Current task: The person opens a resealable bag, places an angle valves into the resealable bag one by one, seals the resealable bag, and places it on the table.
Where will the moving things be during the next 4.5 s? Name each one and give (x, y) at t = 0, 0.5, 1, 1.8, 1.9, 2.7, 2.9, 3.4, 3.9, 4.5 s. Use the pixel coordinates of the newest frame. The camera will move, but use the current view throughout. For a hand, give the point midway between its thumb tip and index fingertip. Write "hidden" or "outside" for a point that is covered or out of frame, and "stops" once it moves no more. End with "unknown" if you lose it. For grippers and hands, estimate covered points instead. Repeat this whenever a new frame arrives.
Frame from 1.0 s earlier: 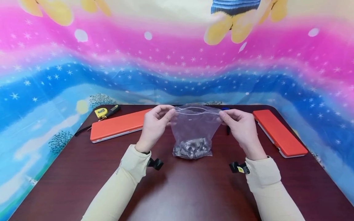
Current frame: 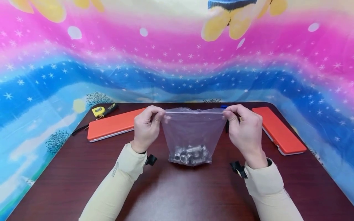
clear resealable bag of metal angle valves: (192, 137) (193, 139) (193, 140) (193, 139) (193, 139) (193, 140) (193, 140) (194, 140) (193, 140) (189, 144)
right hand: (220, 112) (216, 116) (218, 116) (218, 115) (218, 115) (218, 115) (219, 115) (220, 115) (218, 115) (170, 119)

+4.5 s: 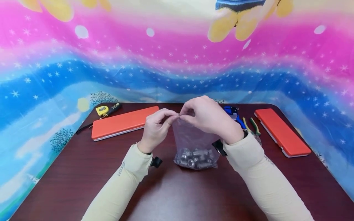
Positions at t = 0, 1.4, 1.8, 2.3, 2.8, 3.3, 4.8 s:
left hand: (176, 117) (180, 121) (179, 122) (182, 122) (180, 125) (181, 125) (173, 121)
right hand: (177, 119) (184, 122) (184, 122) (189, 122) (192, 125) (200, 126) (224, 125)

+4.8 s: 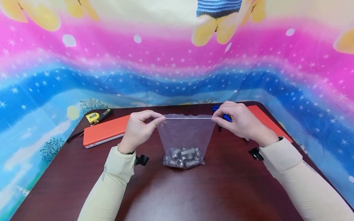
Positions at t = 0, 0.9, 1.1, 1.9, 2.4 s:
clear resealable bag of metal angle valves: (185, 141) (191, 168) (189, 167) (186, 162) (184, 151)
left hand: (163, 120) (159, 137) (164, 131) (166, 151) (164, 141)
right hand: (210, 121) (218, 135) (207, 128) (200, 147) (196, 140)

